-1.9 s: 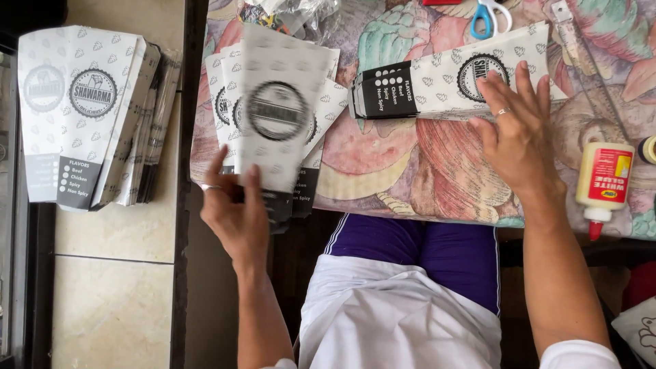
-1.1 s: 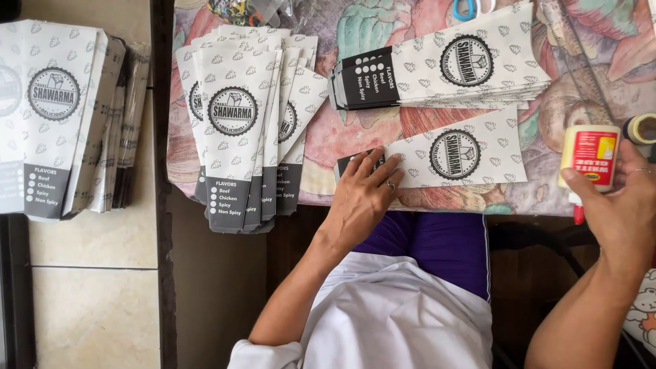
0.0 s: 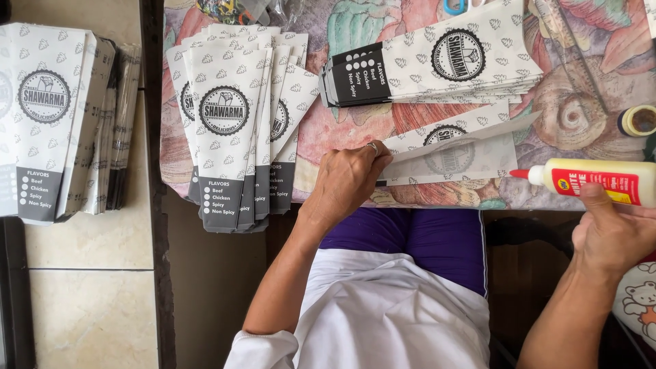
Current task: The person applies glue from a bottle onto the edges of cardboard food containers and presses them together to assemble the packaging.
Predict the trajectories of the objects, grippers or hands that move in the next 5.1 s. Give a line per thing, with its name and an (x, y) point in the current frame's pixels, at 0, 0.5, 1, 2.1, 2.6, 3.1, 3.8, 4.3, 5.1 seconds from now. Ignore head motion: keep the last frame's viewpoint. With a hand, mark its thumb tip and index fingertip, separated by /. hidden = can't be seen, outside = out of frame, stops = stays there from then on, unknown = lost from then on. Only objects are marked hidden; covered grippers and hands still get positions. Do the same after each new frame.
white glue bottle with red tip: (600, 181) (476, 181) (434, 173) (575, 153) stops
printed shawarma paper sleeve: (436, 152) (433, 148) (431, 144) (423, 154) (424, 153) (424, 152) (420, 156) stops
left hand: (388, 156)/(380, 159) (384, 149)/(376, 152) (381, 148)/(378, 147) (347, 187)/(360, 179) (349, 187)/(358, 179) (356, 191)/(370, 181) (347, 197)/(364, 185) (403, 165)/(384, 138) (326, 191)/(313, 149)
right hand: (588, 179)/(632, 172) (471, 183)/(499, 177) (426, 183)/(457, 166) (485, 174)/(483, 177) (487, 171)/(484, 174) (488, 169)/(483, 171) (439, 184)/(450, 118) stops

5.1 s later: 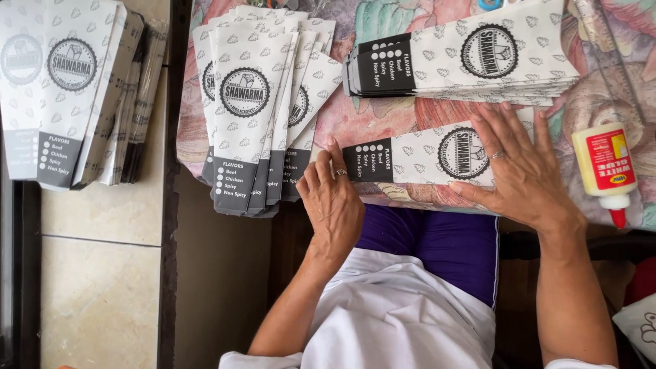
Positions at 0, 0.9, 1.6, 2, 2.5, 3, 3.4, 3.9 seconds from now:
white glue bottle with red tip: (605, 164) (605, 164) (605, 164) (605, 164) (601, 162) outside (579, 193) (596, 193)
printed shawarma paper sleeve: (441, 156) (442, 158) (463, 56) stops
printed shawarma paper sleeve: (242, 114) (242, 114) (318, 120) (462, 122) (448, 152) (449, 152) stops
left hand: (340, 185)/(330, 141) (428, 184)/(428, 147) (280, 148)/(254, 120) (224, 128)/(196, 119) (402, 183)/(403, 169) (388, 171)/(398, 171) (398, 156)/(388, 162) (396, 150)/(385, 152)
right hand: (458, 189)/(478, 113) (445, 231)/(478, 152) (487, 93)/(486, 64) (488, 144)/(475, 144) (605, 167)/(655, 146) outside (573, 196)/(625, 182) (581, 193)/(629, 187)

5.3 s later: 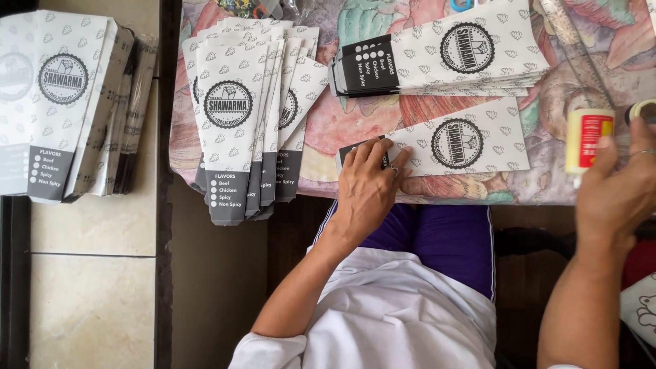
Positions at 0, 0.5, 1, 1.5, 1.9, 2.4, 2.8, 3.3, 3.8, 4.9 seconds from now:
white glue bottle with red tip: (589, 144) (589, 149) (589, 149) (589, 149) (589, 149) (589, 149) (589, 149) (589, 149) (586, 147) (607, 185)
printed shawarma paper sleeve: (438, 147) (434, 147) (428, 157) (445, 151) (427, 156) (425, 156) (417, 192) (452, 88) (437, 59) (437, 59)
printed shawarma paper sleeve: (228, 124) (228, 124) (228, 124) (228, 124) (228, 124) (228, 124) (228, 124) (225, 120) (435, 152) (445, 152)
left hand: (407, 168)/(408, 149) (407, 168)/(407, 147) (394, 173)/(400, 151) (448, 179)/(454, 139) (366, 170)/(347, 132) (432, 204)/(414, 149) (384, 204)/(387, 197) (215, 127)/(181, 115) (396, 177)/(399, 153) (393, 148)/(377, 154)
right hand: (606, 139)/(627, 123) (475, 161)/(480, 152) (442, 172)/(453, 130) (454, 180)/(487, 115) (456, 180)/(487, 115) (455, 184)/(494, 116) (497, 119)/(519, 101) (470, 100)/(462, 99) (564, 162)/(609, 139) (588, 180)/(612, 182)

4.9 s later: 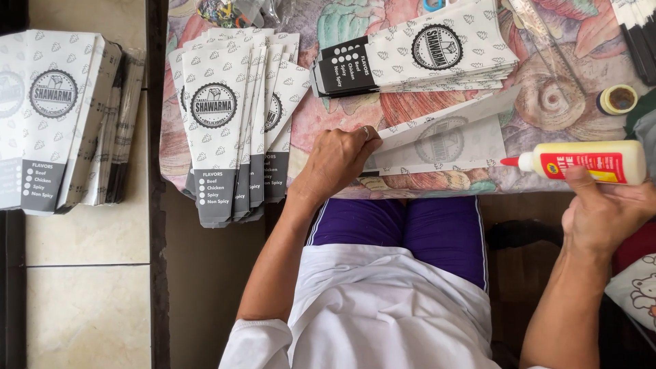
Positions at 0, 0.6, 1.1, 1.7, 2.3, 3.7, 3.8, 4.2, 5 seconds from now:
white glue bottle with red tip: (584, 163) (449, 167) (436, 154) (556, 135) (556, 135) (556, 135) (556, 135) (556, 135) (608, 158)
printed shawarma paper sleeve: (428, 141) (424, 136) (422, 135) (421, 145) (420, 147) (415, 52) stops
printed shawarma paper sleeve: (213, 126) (213, 126) (213, 126) (213, 126) (213, 126) (386, 160) (297, 128) (422, 129) (426, 144)
left hand: (378, 140)/(363, 147) (374, 134)/(360, 143) (378, 133)/(365, 144) (401, 162)/(397, 137) (396, 166)/(400, 134) (323, 175)/(318, 173) (258, 152)/(236, 143) (226, 132)/(212, 120) (388, 155)/(389, 150)
right hand: (569, 161)/(592, 161) (448, 169)/(461, 161) (441, 168)/(476, 134) (566, 146)/(560, 120) (436, 161)/(444, 112) (456, 86)/(469, 54) (438, 85)/(443, 48) (433, 146)/(430, 142) (616, 157)/(642, 131)

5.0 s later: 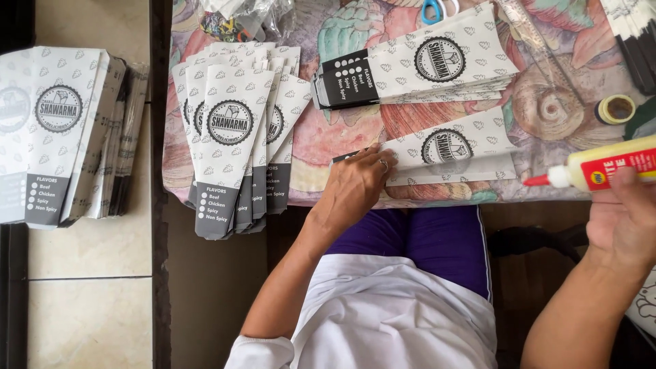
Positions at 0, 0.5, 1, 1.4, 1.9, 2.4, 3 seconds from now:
white glue bottle with red tip: (610, 169) (529, 174) (588, 178) (468, 175) (423, 169) (565, 140) (566, 144)
left hand: (391, 166)/(392, 161) (389, 152)/(378, 154) (387, 151)/(377, 153) (387, 145)/(381, 150) (389, 144)/(383, 149) (396, 168)/(396, 160) (400, 179)/(400, 148)
right hand: (618, 168)/(643, 142) (521, 177)/(553, 163) (572, 177)/(613, 171) (460, 179)/(482, 172) (424, 175)/(446, 156) (579, 135)/(603, 116) (433, 170)/(439, 121)

